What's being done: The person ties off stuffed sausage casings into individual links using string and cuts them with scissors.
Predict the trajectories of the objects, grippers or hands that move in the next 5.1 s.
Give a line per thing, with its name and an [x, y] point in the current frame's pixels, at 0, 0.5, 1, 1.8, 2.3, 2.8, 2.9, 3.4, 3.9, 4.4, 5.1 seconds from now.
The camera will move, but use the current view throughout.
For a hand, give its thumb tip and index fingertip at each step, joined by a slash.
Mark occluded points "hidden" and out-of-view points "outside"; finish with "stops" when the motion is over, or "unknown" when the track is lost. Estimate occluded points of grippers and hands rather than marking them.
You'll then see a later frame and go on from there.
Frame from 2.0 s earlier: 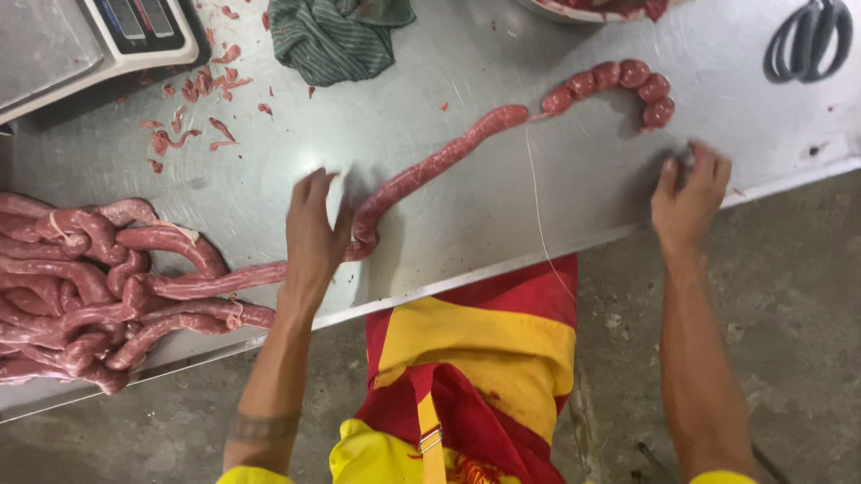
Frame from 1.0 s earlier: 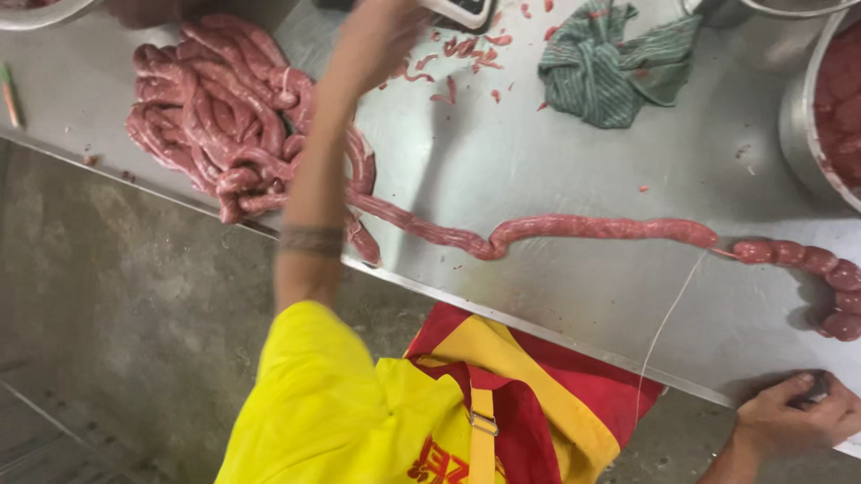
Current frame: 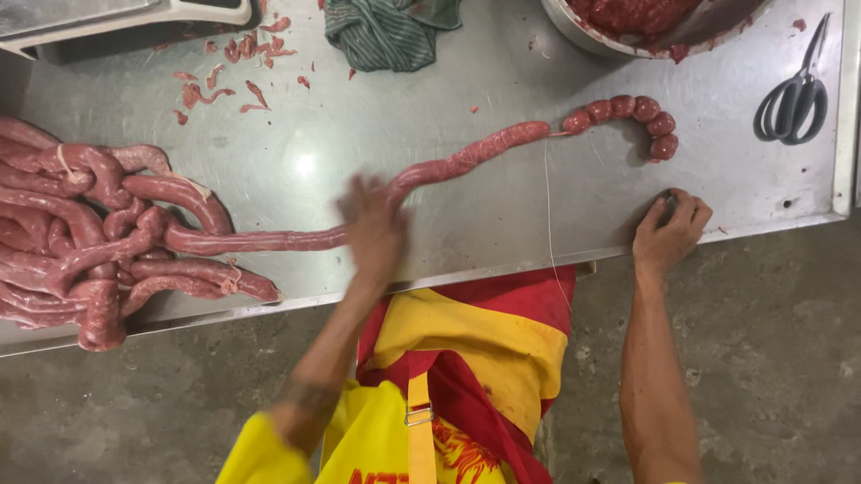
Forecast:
chain of tied sausage links: [579, 121] [579, 121] [562, 121] [563, 127] [555, 136] [551, 129] [551, 128] [555, 132] [552, 148] [547, 134] [569, 135]
long stuffed sausage casing: [390, 202] [355, 242] [361, 250] [358, 223] [375, 216] [364, 223] [364, 205] [341, 208] [311, 247] [313, 256] [319, 256]
left hand: [405, 212]/[383, 181] [324, 288]/[320, 267] [326, 290]/[326, 267] [361, 235]/[347, 229] [379, 223]/[359, 234] [344, 227]/[365, 245] [347, 215]/[356, 214] [279, 205]/[283, 194] [576, 36]/[563, 13] [374, 217]/[379, 185] [375, 227]/[375, 193]
right hand: [660, 203]/[673, 194] [314, 277]/[312, 259] [428, 160]/[426, 117] [508, 140]/[496, 117] [494, 149]/[484, 122] [492, 143]/[480, 117] [490, 141]/[480, 116] [497, 144]/[486, 117] [503, 166]/[505, 131] [410, 200]/[407, 163] [511, 159]/[525, 134]

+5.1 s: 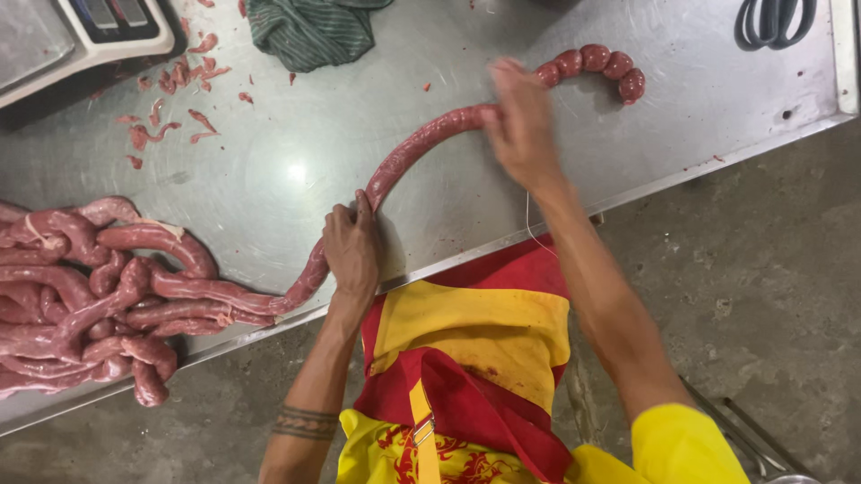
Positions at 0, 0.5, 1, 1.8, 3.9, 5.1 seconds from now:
chain of tied sausage links: [546, 75] [517, 88] [524, 83] [513, 79] [505, 103] [504, 114]
long stuffed sausage casing: [318, 262] [312, 248] [318, 237] [314, 229] [323, 241] [325, 250]
white string: [529, 222] [594, 175] [675, 179] [559, 242] [543, 258] [550, 267]
left hand: [366, 220]/[357, 186] [486, 120]/[507, 109] [476, 132]/[508, 93] [460, 111]/[481, 95] [420, 129]/[413, 113] [404, 154]/[403, 135]
right hand: [488, 118]/[499, 86] [673, 239]/[712, 236] [800, 259]/[825, 240] [680, 383]/[669, 366] [654, 383]/[639, 363] [679, 377]/[663, 363]

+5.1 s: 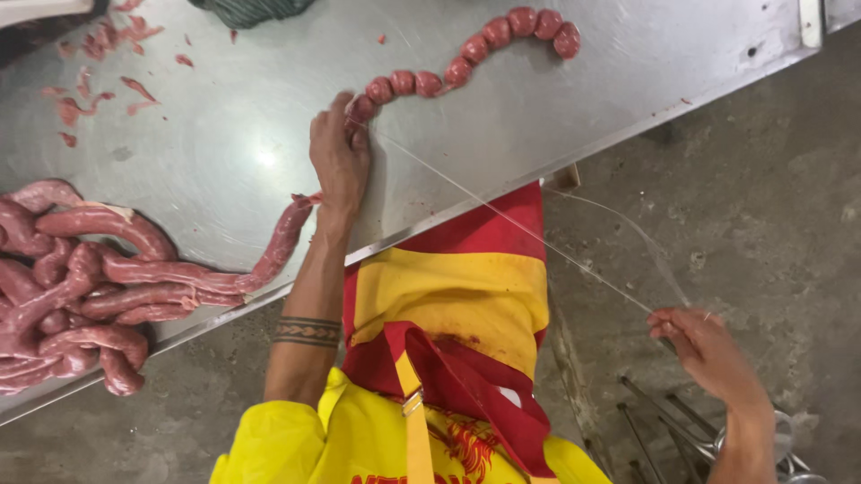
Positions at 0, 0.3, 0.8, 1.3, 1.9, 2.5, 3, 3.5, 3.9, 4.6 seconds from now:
chain of tied sausage links: [459, 71] [449, 77] [468, 69] [470, 51] [480, 38] [465, 73] [454, 71] [459, 70] [452, 69] [451, 93]
long stuffed sausage casing: [284, 238] [272, 240] [254, 286] [264, 246] [282, 246] [277, 251] [252, 266] [282, 262] [268, 251] [267, 269]
white string: [525, 231] [544, 213] [478, 131] [531, 216] [499, 104] [519, 226] [535, 165] [521, 201] [507, 235] [553, 212]
left hand: [357, 125]/[353, 105] [358, 150]/[385, 137] [323, 166]/[313, 154] [368, 133]/[387, 120] [365, 145]/[329, 94] [347, 131]/[336, 120] [339, 176]/[352, 136] [330, 161]/[308, 130] [339, 160]/[338, 146] [346, 167]/[355, 152]
right hand: [661, 328]/[645, 316] [702, 268]/[696, 256] [553, 24]/outside [641, 295]/[632, 296] [559, 62]/[581, 28] [679, 329]/[661, 309] [737, 210]/[757, 189] [365, 230]/[329, 186] [663, 311]/[650, 299] [719, 275]/[731, 266]

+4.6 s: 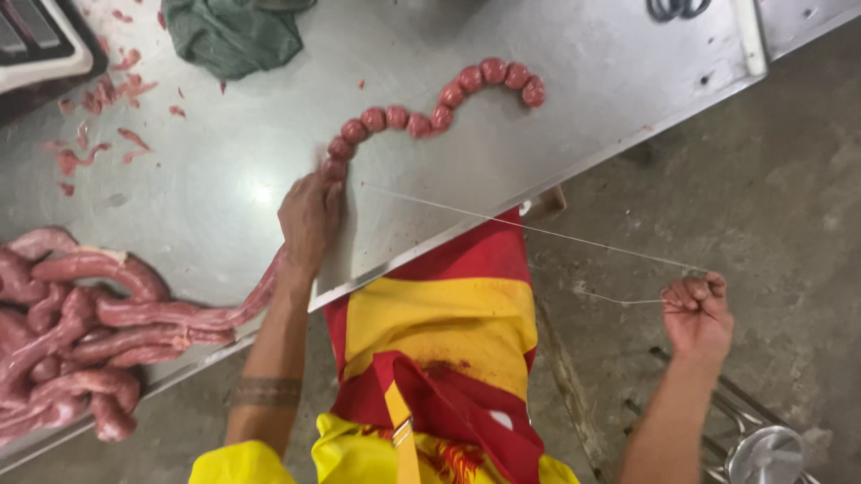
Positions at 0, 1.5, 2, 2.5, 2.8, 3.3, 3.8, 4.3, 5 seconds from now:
black-handled scissors: [677, 8] [677, 8] [677, 8] outside outside [349, 250] [443, 184] outside outside
chain of tied sausage links: [439, 120] [439, 112] [434, 119] [441, 113] [450, 101] [438, 105] [444, 96] [436, 86] hidden
long stuffed sausage casing: [262, 289] [270, 275] [251, 278] [261, 269] [256, 292] [255, 290] [250, 288] [299, 295] [299, 295]
white string: [538, 230] [533, 234] [431, 211] stops
small lump of red meat: hidden hidden hidden hidden hidden hidden [347, 205] [354, 195] [365, 180]
left hand: [339, 190]/[348, 176] [329, 181]/[331, 176] [367, 208]/[346, 221] [337, 198]/[331, 196] [333, 205]/[330, 202] [325, 199]/[323, 201] [313, 181]/[288, 165] [437, 90]/[420, 59] [24, 293]/outside
right hand: [705, 289]/[715, 280] [685, 323]/[674, 307] [719, 221]/[732, 228] outside [660, 12]/[683, 14] [440, 231]/[424, 254] [482, 176]/[466, 173] [603, 86]/[618, 64] [484, 186]/[484, 182]

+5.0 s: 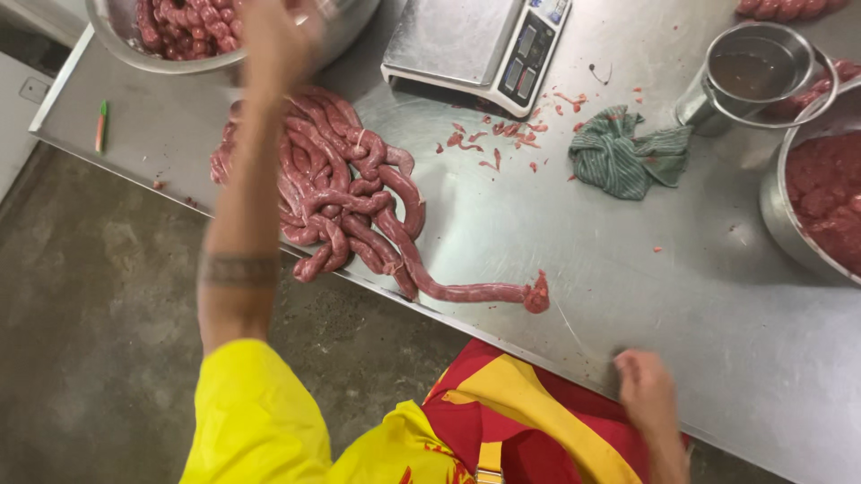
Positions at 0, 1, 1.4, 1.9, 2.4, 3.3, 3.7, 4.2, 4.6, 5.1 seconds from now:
long stuffed sausage casing: [451, 292] [496, 144] [492, 153] [484, 144] [485, 143] [515, 159] stops
white string: [574, 336] [728, 264] [725, 228] [725, 228] [725, 228] [725, 228] [783, 290] [742, 315] stops
small lump of red meat: [537, 296] [537, 296] [537, 296] [537, 296] [537, 296] [538, 255] [550, 311] hidden hidden hidden
left hand: [357, 112]/[344, 81] [558, 172]/[526, 177] [528, 160]/[504, 161] [547, 171]/[555, 174] [544, 204]/[543, 225] [562, 240]/[560, 226] [598, 294]/[598, 292] unknown
right hand: [626, 362]/[627, 360] [738, 285]/[748, 272] [720, 269]/[738, 255] [598, 166]/[598, 167] [541, 165]/[545, 146] [585, 183]/[590, 172] [748, 329]/[752, 318] [784, 398]/[787, 395] [778, 406]/[783, 402] [778, 409]/[781, 407]

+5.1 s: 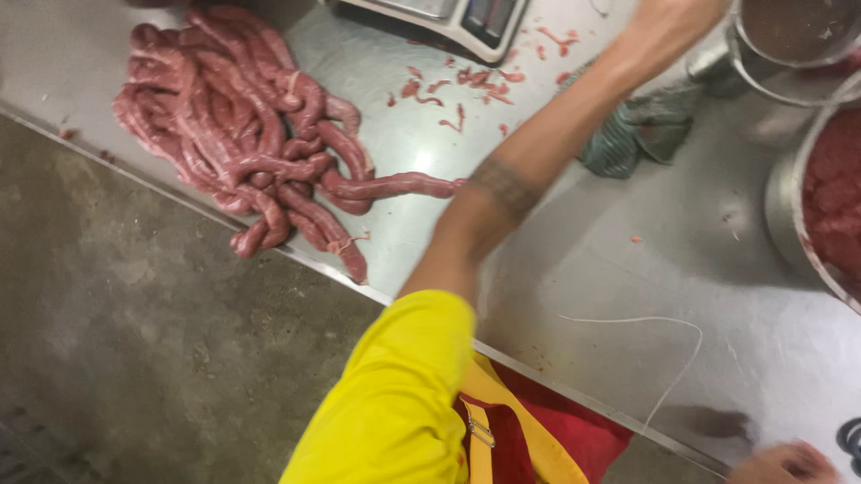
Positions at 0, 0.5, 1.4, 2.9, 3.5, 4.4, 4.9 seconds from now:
black-handled scissors: [850, 438] [846, 412] [846, 446] [626, 377] outside stops
long stuffed sausage casing: [404, 184] [404, 184] [509, 239] [532, 216] [532, 216] [555, 228] [564, 231]
white string: [697, 328] [697, 328] [697, 328] [697, 328] [697, 328] [627, 402] [598, 345]
left hand: [592, 56]/[590, 46] [230, 176]/[208, 153] [674, 270]/[680, 261] [540, 268]/[549, 265] [607, 281]/[588, 271] [608, 320]/[606, 320] [580, 385]/[602, 398]
right hand: [737, 426]/[741, 423] [801, 414]/[824, 436] [802, 443]/[838, 457] [596, 398]/[590, 380] [848, 440]/outside [655, 483]/[649, 475] [620, 378]/[620, 368]

